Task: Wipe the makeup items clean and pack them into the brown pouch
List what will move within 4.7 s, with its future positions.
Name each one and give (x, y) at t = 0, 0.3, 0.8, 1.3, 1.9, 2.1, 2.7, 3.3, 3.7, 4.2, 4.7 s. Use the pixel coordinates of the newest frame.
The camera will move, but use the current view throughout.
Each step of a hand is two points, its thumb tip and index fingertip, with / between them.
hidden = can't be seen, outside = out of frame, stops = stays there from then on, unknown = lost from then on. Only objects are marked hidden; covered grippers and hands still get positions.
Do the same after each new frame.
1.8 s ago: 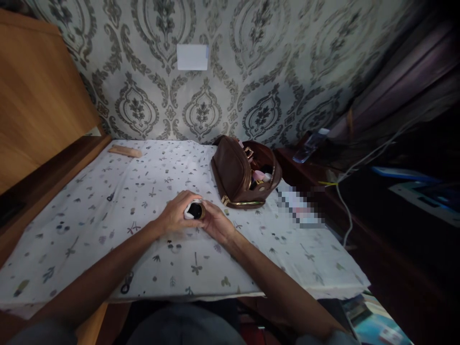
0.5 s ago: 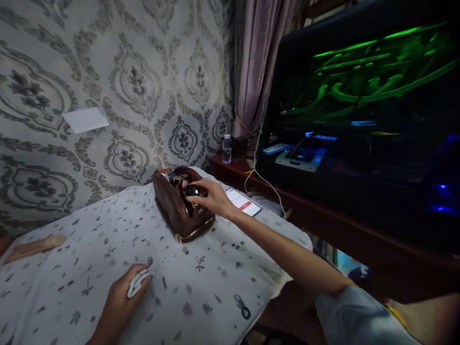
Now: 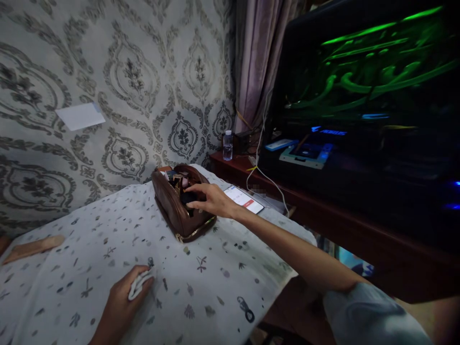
white wipe: (139, 284) (139, 282) (140, 284) (141, 284) (141, 284) (140, 285) (141, 283) (146, 283) (94, 281) hidden hidden
beige cosmetic tube with dark cap: (34, 248) (34, 248) (34, 248) (34, 248) (34, 248) (34, 248) (34, 248) (34, 248) (34, 248) (33, 246) (114, 273)
left hand: (152, 278)/(151, 273) (152, 278)/(152, 273) (152, 277)/(152, 272) (152, 278)/(153, 273) (153, 278)/(153, 273) (152, 278)/(153, 272) (152, 278)/(151, 272) (152, 278)/(153, 275) (98, 274)/(99, 271) (45, 250)/(63, 236) (134, 290)/(150, 268)
right hand: (186, 205)/(184, 191) (185, 206)/(181, 193) (186, 210)/(182, 199) (185, 209)/(183, 201) (180, 208)/(181, 191) (166, 205)/(175, 175) (162, 202)/(168, 180) (160, 270)/(157, 273) (144, 279)/(141, 285) (140, 281)/(136, 291) (143, 271)/(139, 263)

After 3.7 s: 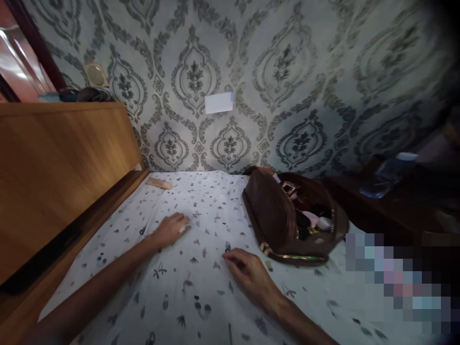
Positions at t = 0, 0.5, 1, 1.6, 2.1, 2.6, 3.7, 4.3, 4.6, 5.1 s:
white wipe: (184, 228) hidden hidden (233, 260) hidden hidden hidden (190, 252) (187, 254) (222, 282)
beige cosmetic tube with dark cap: (160, 183) (159, 182) (203, 235) (212, 251) (220, 259) (222, 262) (216, 270) (209, 272) (206, 277) (201, 273)
left hand: (188, 226)/(188, 223) (163, 188)/(172, 185) (215, 261)/(232, 254) (231, 258)/(234, 250) (208, 235)/(208, 240) (211, 239)/(211, 246) (209, 255)/(204, 255) (193, 258)/(187, 256) (185, 262)/(189, 256) (224, 288)/(216, 281)
right hand: (226, 259)/(220, 261) (222, 258)/(217, 263) (233, 254)/(226, 243) (228, 271)/(232, 268) (228, 273)/(233, 270) (230, 274)/(231, 267) (225, 282)/(226, 254) (221, 290)/(221, 271) (216, 294)/(223, 286) (219, 292)/(228, 289)

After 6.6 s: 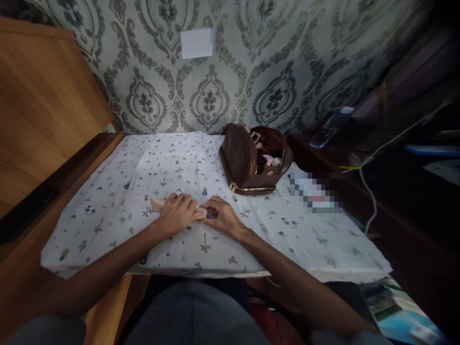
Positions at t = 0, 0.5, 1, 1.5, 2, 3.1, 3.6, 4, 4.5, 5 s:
white wipe: (161, 209) (161, 210) (163, 191) (189, 200) hidden hidden hidden hidden (197, 198) (218, 182)
beige cosmetic tube with dark cap: (184, 209) (185, 211) (187, 200) (193, 207) (189, 207) (188, 209) (178, 202) (186, 178) (194, 165) (228, 177)
left hand: (200, 211)/(192, 207) (165, 197)/(159, 202) (163, 180)/(160, 187) (190, 182)/(191, 187) (176, 195)/(174, 198) (184, 202)/(180, 205) unknown
right hand: (199, 219)/(200, 211) (198, 221)/(197, 207) (202, 211)/(202, 200) (201, 215)/(202, 202) (201, 217)/(205, 208) (195, 218)/(199, 207) (195, 216)/(196, 201) (198, 193)/(197, 199) (196, 186)/(200, 191) (228, 206)/(233, 203)

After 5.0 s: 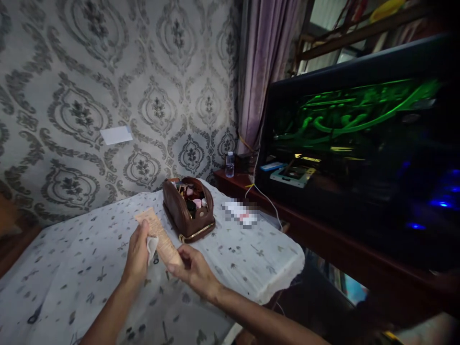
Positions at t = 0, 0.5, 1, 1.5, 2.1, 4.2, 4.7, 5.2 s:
white wipe: (152, 248) (179, 222) (197, 178) (192, 187) (172, 174) (166, 183) hidden hidden
beige cosmetic tube with dark cap: (160, 240) (186, 204) (201, 185) (193, 197) (194, 192) (193, 194) (192, 193) (190, 189)
left hand: (147, 220)/(152, 235) (194, 212)/(190, 202) (195, 182)/(200, 180) (187, 186)/(192, 190) (175, 175)/(176, 175) (169, 181)/(168, 179) (175, 178)/(176, 181) (176, 179)/(176, 181)
right hand: (165, 272)/(175, 263) (186, 232)/(188, 224) (220, 202)/(218, 201) (221, 205)/(217, 203) (198, 194)/(200, 190) (191, 198)/(187, 184) (189, 197)/(191, 184) unknown

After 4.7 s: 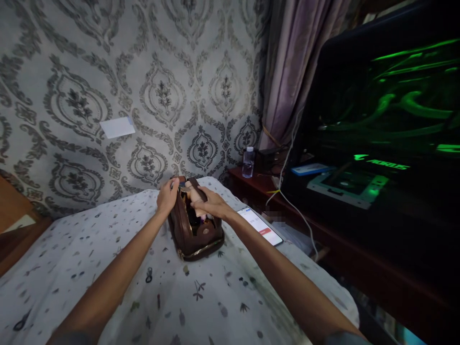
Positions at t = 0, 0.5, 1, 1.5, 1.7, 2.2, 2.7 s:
beige cosmetic tube with dark cap: (195, 199) (193, 194) (190, 189) stops

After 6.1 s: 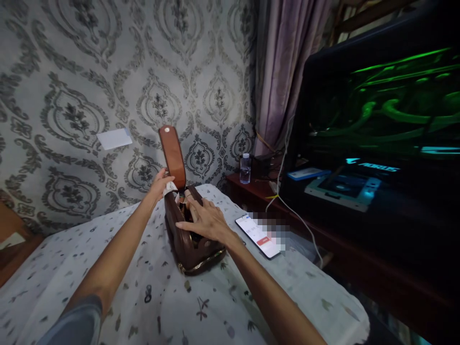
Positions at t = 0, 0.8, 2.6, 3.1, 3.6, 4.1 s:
white wipe: (170, 187) hidden hidden (79, 279) stops
left hand: (178, 177)/(175, 169) (183, 219)/(191, 203) (163, 186)/(162, 194) (178, 183)/(177, 187) (176, 182)/(173, 180) (175, 179)/(174, 180)
right hand: (176, 224)/(188, 198) (199, 223)/(195, 200) (178, 235)/(191, 206) (178, 235)/(192, 206) (178, 235)/(192, 206) (176, 238)/(192, 205)

